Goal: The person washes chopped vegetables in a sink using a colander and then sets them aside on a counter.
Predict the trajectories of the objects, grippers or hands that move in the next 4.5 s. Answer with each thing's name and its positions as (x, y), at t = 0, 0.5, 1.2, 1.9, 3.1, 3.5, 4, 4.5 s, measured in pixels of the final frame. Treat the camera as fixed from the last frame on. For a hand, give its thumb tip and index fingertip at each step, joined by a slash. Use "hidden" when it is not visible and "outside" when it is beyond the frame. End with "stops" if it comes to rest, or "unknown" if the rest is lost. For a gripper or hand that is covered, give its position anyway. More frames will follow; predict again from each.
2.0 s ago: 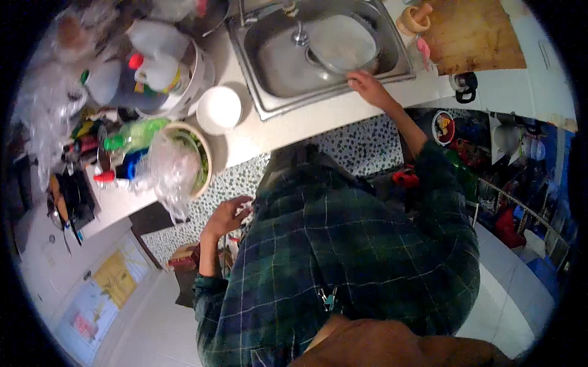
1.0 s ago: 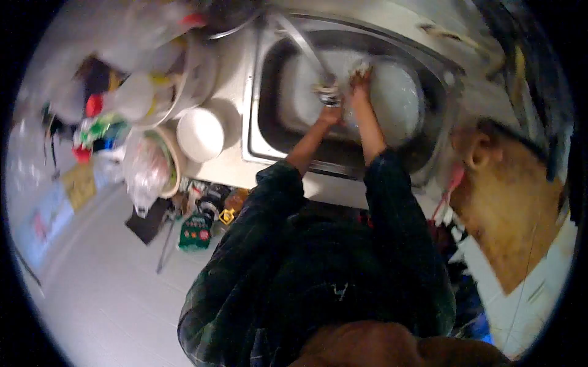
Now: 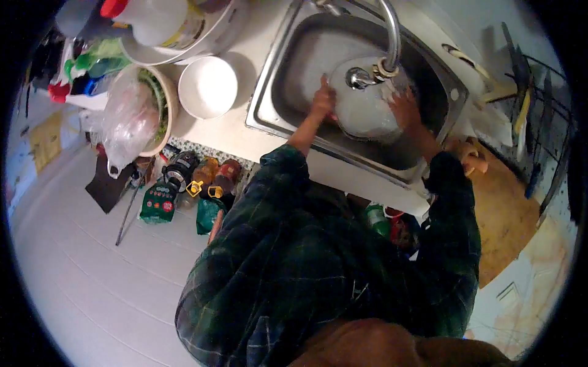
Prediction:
large clear glass bowl: (369, 99) (373, 93) (371, 93) (373, 107) (335, 80) stops
whitish dishcloth: (395, 94) (359, 100) (352, 131) (365, 126) (389, 154) (387, 143) stops
curved chrome faucet: (386, 68) (386, 68) (386, 68) (386, 68) (386, 68) (382, 70) (386, 64) (394, 55)
left hand: (335, 95)/(323, 75) (333, 94)/(321, 74) (329, 92)/(320, 67) (335, 103)/(328, 95) (340, 36)/(319, 23) (331, 19)/(340, 25) (344, 67)/(354, 73) (323, 74)/(326, 73)
right hand: (394, 106)/(391, 101) (356, 104)/(357, 97) (362, 145)/(354, 125) (384, 124)/(367, 110) (394, 158)/(409, 138) (356, 95)/(377, 74) (347, 84)/(347, 75) (380, 70)/(391, 60)

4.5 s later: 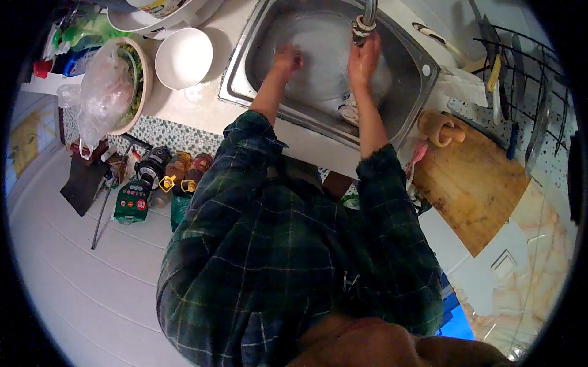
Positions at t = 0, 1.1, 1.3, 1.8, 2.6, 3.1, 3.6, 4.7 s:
large clear glass bowl: (308, 57) (301, 56) (298, 50) (314, 54) (336, 59) (338, 65) (304, 61) (285, 53)
curved chrome faucet: (364, 25) (359, 35) (359, 35) (354, 28) stops
clear plastic bag of meat: (103, 96) (103, 96) (103, 96) (103, 96) (103, 96) (103, 96) (103, 96) (87, 100)
left hand: (295, 50)/(299, 49) (306, 46)/(315, 45) (313, 36)/(322, 34) (278, 24)/(276, 14) (291, 71)/(285, 60) (307, 80)/(304, 69) (270, 67)/(261, 47) (70, 104)/(75, 93)
right hand: (351, 38)/(361, 30) (330, 30)/(328, 35) (333, 40)/(329, 37) (317, 46)/(330, 29) (349, 105)/(352, 89) (361, 99)/(365, 92) (303, 70)/(297, 50) (169, 74)/(173, 54)

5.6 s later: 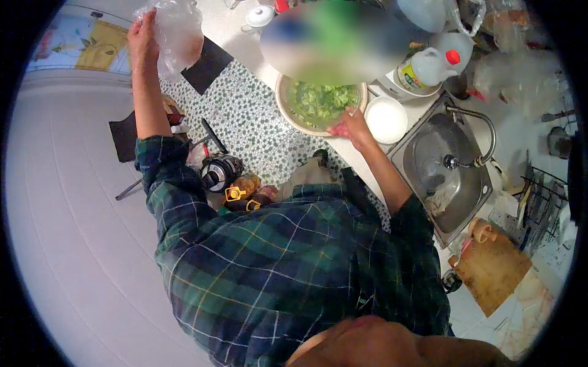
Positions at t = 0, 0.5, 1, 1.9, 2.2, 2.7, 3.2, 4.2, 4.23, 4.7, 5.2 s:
clear plastic bag of meat: (176, 35) (184, 54) (125, 59) (149, 33) (208, 18) (229, 14) stops
clear glass lid: (320, 101) (314, 118) (213, 78) outside outside outside outside hidden hidden hidden hidden
beige plastic colander: (322, 99) (322, 99) (322, 99) (322, 99) (322, 99) (328, 126) (408, 233) (477, 182) (478, 181) (481, 181) (471, 200)
chopped green vegetables: (322, 99) (322, 99) (322, 99) (322, 99) (322, 99) (325, 125) (404, 230) (457, 172) (456, 170) (462, 169) (462, 169)
left hand: (150, 14)/(155, 12) (152, 37)/(156, 35) (100, 55)/(107, 50) (135, 29)/(140, 25) outside (221, 60)/(227, 61) (319, 153)/(322, 152) (408, 191)/(406, 191) (407, 191)/(405, 192) (436, 142)/(432, 141) unknown
right hand: (342, 112)/(344, 107) (346, 129)/(345, 120) (236, 86)/(241, 83) (221, 75)/(220, 80) (290, 134)/(293, 129) (322, 164)/(322, 158) (380, 257)/(381, 252) (466, 199)/(485, 202) stops

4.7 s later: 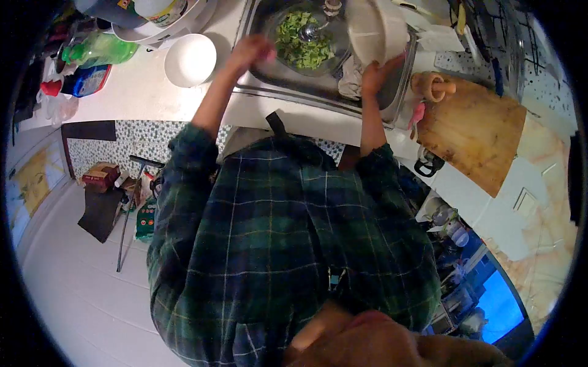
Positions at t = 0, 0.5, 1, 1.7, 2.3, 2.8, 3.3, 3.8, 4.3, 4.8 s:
curved chrome faucet: (332, 7) (332, 7) (330, 29) (340, 25) stops
beige plastic colander: (377, 32) (382, 60) (385, 84) (321, 60) (374, 64) (374, 69) (359, 94) (377, 78) (369, 77) (353, 53)

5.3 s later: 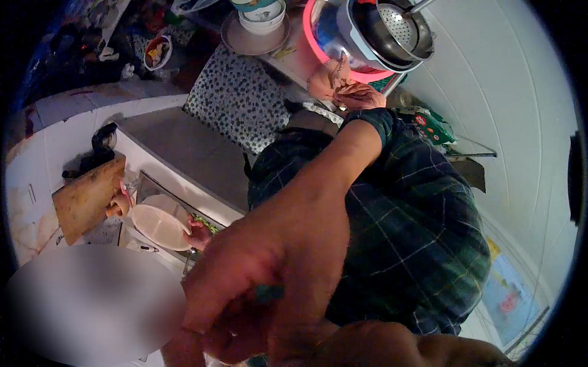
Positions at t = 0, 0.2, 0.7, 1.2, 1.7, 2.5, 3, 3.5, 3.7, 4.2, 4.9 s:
beige plastic colander: (162, 224) (164, 222) (161, 226) (162, 228) (166, 231) (170, 216) (165, 201) (175, 222) (169, 218) (162, 190) (155, 124)
left hand: (182, 229)/(187, 215) (185, 229)/(190, 214) (183, 232)/(188, 218) (183, 234)/(186, 220) (185, 237)/(189, 223) (191, 233)/(193, 224) (184, 221)/(189, 210) (196, 234)/(200, 224) (192, 232)/(194, 222) (180, 210)/(184, 199) (166, 165)/(172, 151)
right hand: outside (286, 366)/outside (258, 360)/outside (247, 299)/(203, 296) (293, 113)/(292, 111) (294, 119)/(285, 114) (191, 253)/(198, 256) unknown

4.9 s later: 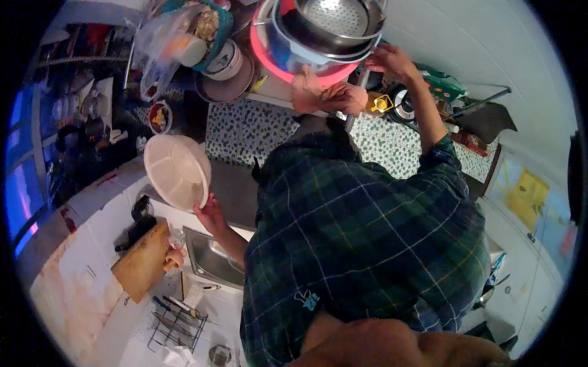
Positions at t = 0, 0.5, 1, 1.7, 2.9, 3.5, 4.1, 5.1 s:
beige plastic colander: (177, 172) (187, 198) (206, 142) (321, 45) (278, 22) stops
light blue basin with steel bowl inside: (326, 23) (324, 22) outside (356, 31) (339, 43) (339, 39) (339, 36) (334, 35)
red-handled steel pot with skimmer inside: (333, 14) (329, 12) outside (360, 10) (341, 33) (251, 25) (162, 21) outside
left hand: (196, 202)/(199, 189) (209, 219)/(211, 208) (212, 182)/(213, 174) (304, 67)/(301, 65) (304, 30)/(287, 14) (203, 54)/(194, 51) (130, 47)/(127, 54) outside
right hand: (376, 44)/(371, 45) (358, 47)/(351, 46) (426, 21)/(412, 12) (405, 48)/(392, 44) (380, 62)/(374, 54) (379, 58)/(375, 52) (381, 57)/(376, 56) (381, 46)/(377, 52)

